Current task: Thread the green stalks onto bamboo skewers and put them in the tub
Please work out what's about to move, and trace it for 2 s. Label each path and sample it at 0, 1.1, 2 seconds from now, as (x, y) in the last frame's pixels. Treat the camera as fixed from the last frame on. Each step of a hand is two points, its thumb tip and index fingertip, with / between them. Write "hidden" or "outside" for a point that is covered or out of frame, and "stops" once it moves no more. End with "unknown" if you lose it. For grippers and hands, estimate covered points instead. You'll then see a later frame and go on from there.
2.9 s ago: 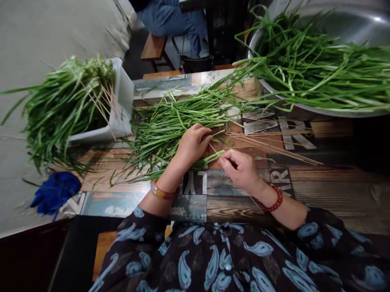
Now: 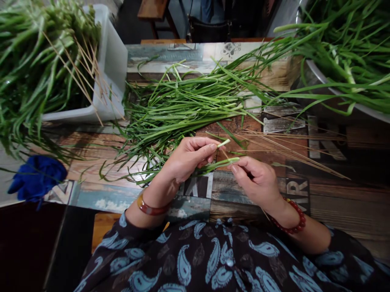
green stalk with pale end: (224, 162) (227, 158) (225, 152)
left hand: (222, 147)/(225, 150) (226, 155)/(226, 157) (227, 153)/(226, 164)

